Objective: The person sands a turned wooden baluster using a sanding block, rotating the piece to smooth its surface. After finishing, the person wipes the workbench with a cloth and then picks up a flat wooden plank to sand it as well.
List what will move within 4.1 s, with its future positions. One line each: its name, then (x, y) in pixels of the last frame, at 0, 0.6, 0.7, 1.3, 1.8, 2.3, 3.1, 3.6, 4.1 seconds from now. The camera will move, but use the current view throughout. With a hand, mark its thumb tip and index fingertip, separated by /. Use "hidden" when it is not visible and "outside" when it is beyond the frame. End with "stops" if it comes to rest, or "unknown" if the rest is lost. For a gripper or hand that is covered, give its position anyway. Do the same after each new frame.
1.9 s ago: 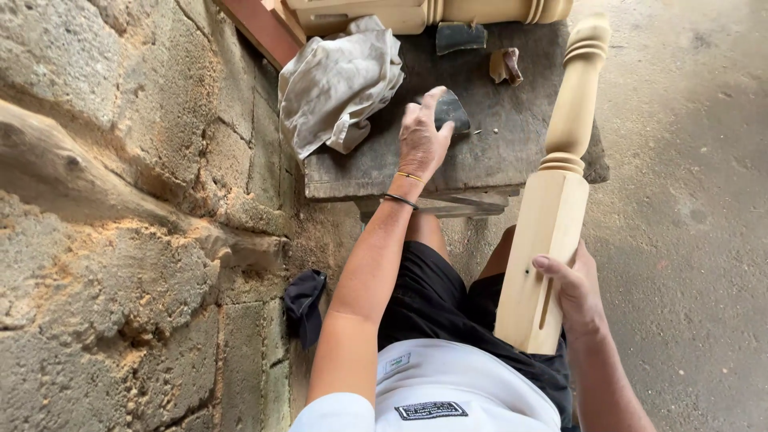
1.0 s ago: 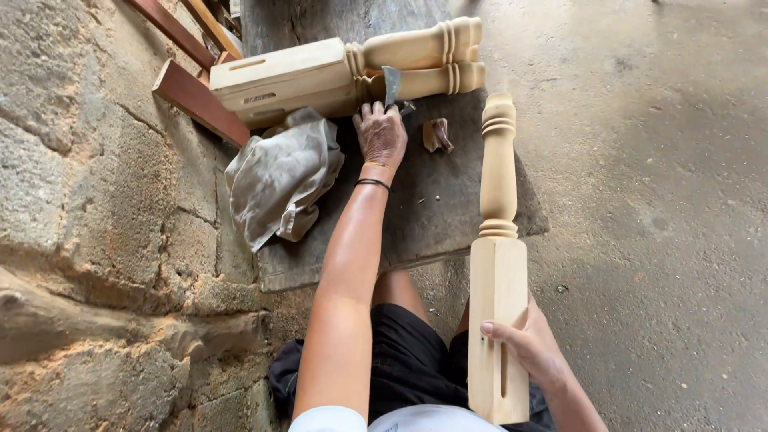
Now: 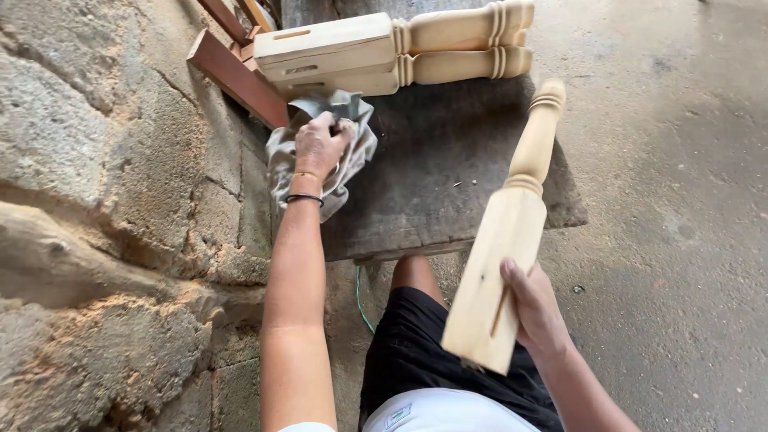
turned wooden baluster: (511, 222) (416, 122) (414, 114) (378, 104) (380, 95) (379, 54) (368, 51) stops
dark gray sandpaper piece: (307, 107) (244, 209) (240, 209) (252, 199) (251, 199) (258, 192) (247, 176) (191, 247) (205, 299)
curled gray sandpaper piece: (343, 108) (288, 189) (291, 191) (312, 196) (308, 208) (313, 221) (280, 192) (222, 243) (236, 294)
small brown folded sandpaper: hidden (270, 212) (273, 213) (293, 211) (292, 216) (299, 214) (270, 208) (234, 266) (240, 318)
white cloth: (322, 156) (337, 224) (339, 220) (342, 223) (341, 227) (342, 225) (308, 220) (382, 116) (562, 149)
left hand: (344, 124)/(338, 131) (279, 207)/(276, 208) (286, 208)/(272, 207) (302, 202)/(287, 203) (296, 208)/(289, 212) (305, 204)/(292, 204) (264, 182)/(258, 182) (205, 253)/(200, 241) (221, 303)/(218, 314)
right hand: (500, 251)/(503, 254) (384, 118)/(383, 138) (372, 109)/(374, 127) (345, 128)/(361, 121) (339, 116)/(356, 74) (352, 79)/(355, 37) (311, 247)/(289, 177) (428, 101)/(422, 100) (534, 169)/(529, 141)

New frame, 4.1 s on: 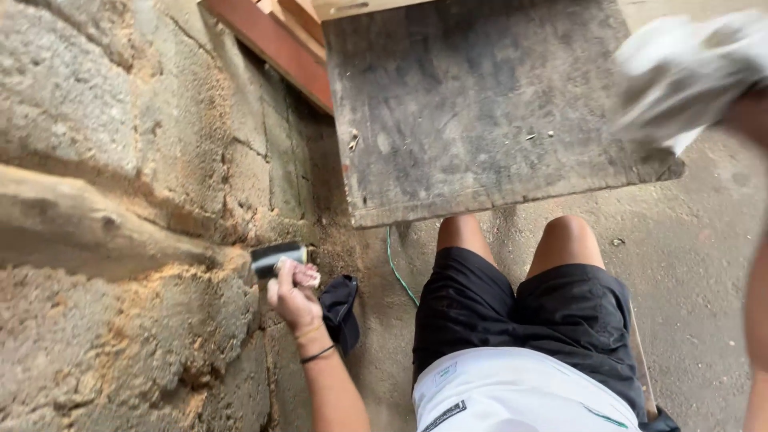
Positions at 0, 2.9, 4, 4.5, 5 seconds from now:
dark gray sandpaper piece: (274, 259) (388, 120) (460, 9) outside outside
curled gray sandpaper piece: (292, 253) (414, 134) (494, 8) outside outside
small brown folded sandpaper: (308, 277) (430, 160) hidden hidden hidden
white cloth: (684, 78) hidden (507, 14) (529, 9) (529, 9)
left hand: (289, 263)/(288, 274) (420, 139)/(424, 156) (517, 10)/(505, 28) outside outside

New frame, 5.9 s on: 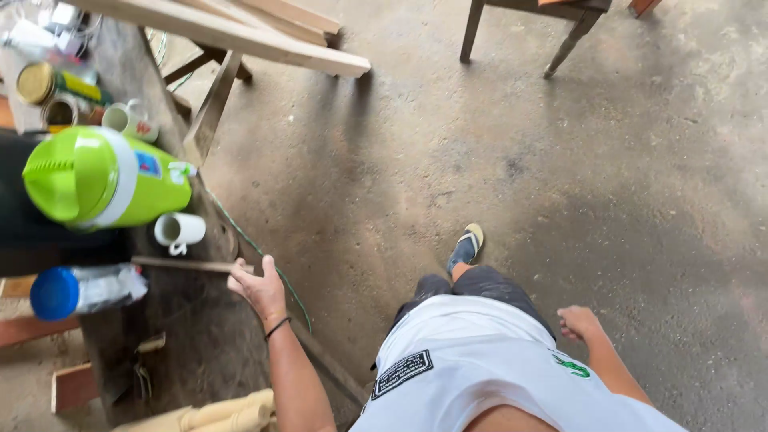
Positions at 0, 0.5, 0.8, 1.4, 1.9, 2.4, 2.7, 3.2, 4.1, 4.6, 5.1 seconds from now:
pair of long wooden planks: (228, 32) (228, 32) (228, 32) (228, 32) (228, 32) (228, 32) (228, 32) (228, 32) (228, 32) (214, 49) (231, 57)
left hand: (269, 261)/(243, 264) (341, 248)/(340, 262) (337, 96)/(334, 102) outside/(439, 0) outside outside outside outside outside outside outside
right hand: (561, 310)/(560, 316) (571, 53)/(574, 51) outside outside outside outside outside outside outside outside outside

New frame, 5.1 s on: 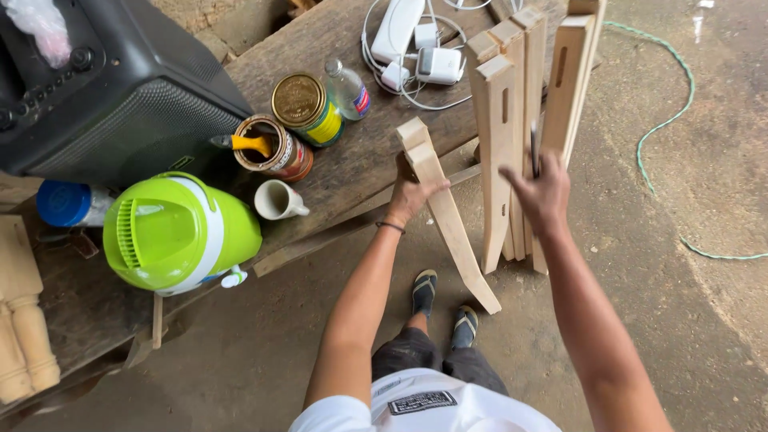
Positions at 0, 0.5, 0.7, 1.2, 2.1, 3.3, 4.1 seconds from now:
blue-handled chisel: (535, 162) (514, 238) (505, 271) (480, 361) outside outside outside
pair of long wooden planks: (446, 216) (437, 265) (437, 270) (386, 299) (136, 430) (111, 346) (68, 374)
long slotted wooden plank: (497, 162) (512, 191) (520, 205) (488, 247) outside outside outside
left hand: (453, 176)/(415, 150) (441, 279)/(403, 253) (435, 323)/(392, 292) outside outside outside outside

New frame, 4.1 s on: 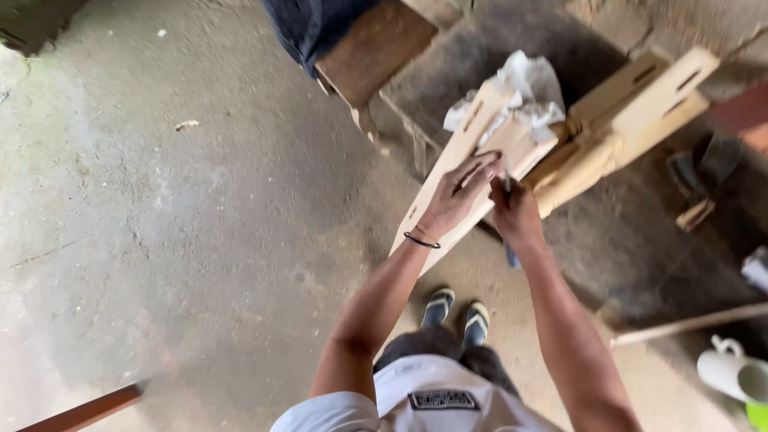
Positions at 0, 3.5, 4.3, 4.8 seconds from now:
pair of long wooden planks: (451, 174) (416, 215) stops
right hand: (496, 181)/(490, 199) outside outside outside

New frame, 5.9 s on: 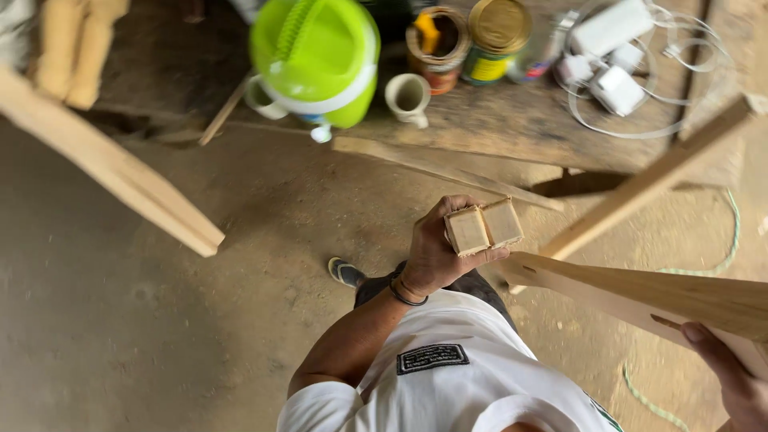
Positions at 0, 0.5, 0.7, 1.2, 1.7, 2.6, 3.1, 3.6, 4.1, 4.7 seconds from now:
pair of long wooden planks: (648, 306) (273, 270) (92, 277) outside outside outside outside outside outside outside
pair of long wooden planks: (486, 234) (186, 266) (78, 297) outside outside outside outside outside outside outside
left hand: (504, 253)/(474, 208) (183, 282)/(151, 257) (62, 313)/(27, 300) outside outside outside outside outside outside outside
right hand: (693, 318)/(726, 296) (268, 280)/(293, 233) (98, 285)/(75, 218) outside outside outside outside outside outside outside

